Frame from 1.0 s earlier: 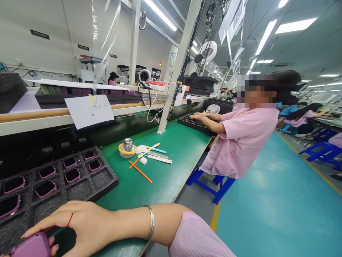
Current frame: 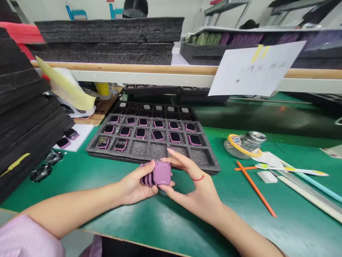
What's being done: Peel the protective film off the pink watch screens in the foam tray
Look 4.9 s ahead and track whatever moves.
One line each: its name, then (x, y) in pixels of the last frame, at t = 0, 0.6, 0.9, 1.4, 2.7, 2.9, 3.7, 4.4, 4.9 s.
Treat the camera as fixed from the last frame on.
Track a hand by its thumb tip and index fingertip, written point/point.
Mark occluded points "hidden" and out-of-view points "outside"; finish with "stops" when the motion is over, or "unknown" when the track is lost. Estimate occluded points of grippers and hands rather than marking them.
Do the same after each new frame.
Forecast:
pink smartwatch: (162, 173) (169, 168) (200, 155) stops
pink smartwatch: (152, 175) (153, 176) (151, 176) (159, 180) (160, 183) (161, 180) (158, 181) (155, 175) (152, 171)
pink smartwatch: (147, 175) (147, 176) (143, 180) (150, 181) (149, 183) (150, 181) (148, 182) (146, 176) (144, 173)
pink smartwatch: (143, 175) (143, 176) (139, 182) (145, 183) (144, 185) (145, 184) (143, 184) (143, 178) (141, 174)
clear protective film: hidden hidden hidden hidden hidden hidden (169, 159) (159, 164) (155, 167)
left hand: (157, 160)/(167, 170) (161, 168)/(163, 169) (158, 163)/(165, 171) (158, 159)/(166, 178) (154, 161)/(166, 176) (156, 162)/(166, 173) (155, 160)/(167, 175) (156, 163)/(155, 174) (154, 161)/(161, 162)
right hand: (162, 183)/(167, 150) (172, 171)/(168, 153) (203, 156)/(198, 145) (157, 192)/(160, 185) (146, 194)/(151, 166) (152, 185)/(152, 165) (176, 174)/(172, 168) (159, 186)/(160, 177) (288, 162)/(285, 158)

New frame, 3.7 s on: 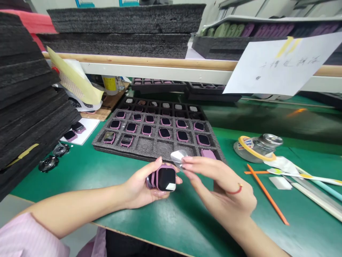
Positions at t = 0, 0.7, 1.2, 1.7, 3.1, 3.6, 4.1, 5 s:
pink smartwatch: (166, 178) (163, 172) (158, 168) (159, 171) (163, 175) stops
pink smartwatch: (156, 179) (153, 173) (150, 169) (151, 171) (154, 176) stops
pink smartwatch: (150, 181) (150, 175) (147, 171) (148, 172) (149, 178) stops
white and yellow toothbrush: (302, 175) (302, 175) (306, 172) (328, 164) (192, 214) hidden hidden (236, 186)
clear protective film: (179, 157) (167, 162) (161, 164) (162, 167) (166, 171) (166, 170) (166, 169) (182, 155)
left hand: (164, 157)/(176, 173) (164, 160)/(162, 171) (161, 159)/(168, 160) (162, 156)/(168, 163) (163, 157)/(171, 166) stops
right hand: (185, 172)/(184, 166) (168, 184)/(168, 175) (307, 168)/(303, 163) (322, 158)/(318, 157) (190, 220)/(186, 214) unknown

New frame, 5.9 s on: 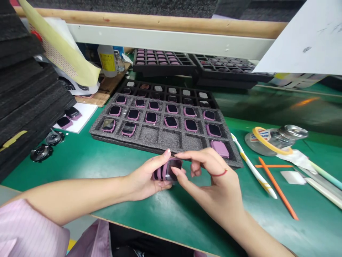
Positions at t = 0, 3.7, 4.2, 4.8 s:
pink smartwatch: (173, 170) (192, 141) stops
pink smartwatch: (162, 172) (164, 171) (171, 173) (173, 170)
right hand: (174, 168)/(175, 155) (153, 188)/(164, 166) (167, 204)/(181, 175) (168, 185)/(178, 176)

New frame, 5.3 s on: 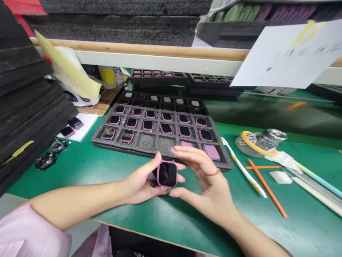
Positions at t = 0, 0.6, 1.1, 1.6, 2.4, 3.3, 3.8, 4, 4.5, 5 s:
pink smartwatch: (167, 174) (167, 174) (167, 175) (172, 177) (167, 174) (169, 172) (181, 136) (167, 145) stops
pink smartwatch: (154, 178) (153, 178) (153, 179) (157, 180) (153, 178) (154, 175) (157, 180) (158, 193) (163, 171) (166, 174)
left hand: (162, 150)/(181, 169) (160, 149)/(181, 168) (162, 151)/(179, 171) (169, 155)/(183, 172) (163, 153)/(179, 169) (167, 152)/(177, 169) (181, 172)/(174, 177) (173, 161)/(169, 196) (164, 149)/(175, 169) (163, 147)/(182, 172)
right hand: (170, 186)/(178, 156) (181, 182)/(185, 146) (205, 184)/(195, 162) (180, 156)/(172, 161) (189, 197)/(168, 187) (163, 184)/(169, 158) (173, 143)/(178, 129) (169, 145)/(167, 133) (164, 179)/(168, 178) (177, 177)/(186, 155)

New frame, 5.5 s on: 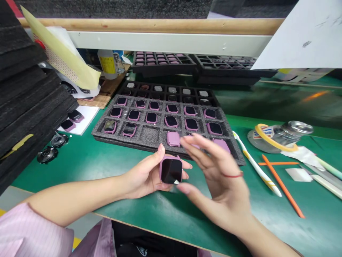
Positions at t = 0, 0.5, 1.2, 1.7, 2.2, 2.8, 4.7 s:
pink smartwatch: (171, 171) (170, 171) (170, 172) (158, 134) (146, 135) (146, 135) hidden
pink smartwatch: (215, 128) (215, 128) (215, 128) (215, 128) (215, 128) (215, 120) (209, 113)
left hand: (167, 142)/(190, 167) (168, 142)/(183, 171) (170, 143)/(178, 164) (195, 190)/(181, 196) (163, 206)/(164, 207) (110, 124)/(108, 123) unknown
right hand: (179, 176)/(195, 138) (196, 195)/(173, 184) (166, 183)/(173, 159) (154, 141)/(157, 125) (165, 165)/(158, 145) (205, 122)/(204, 115) (193, 121)/(201, 104)

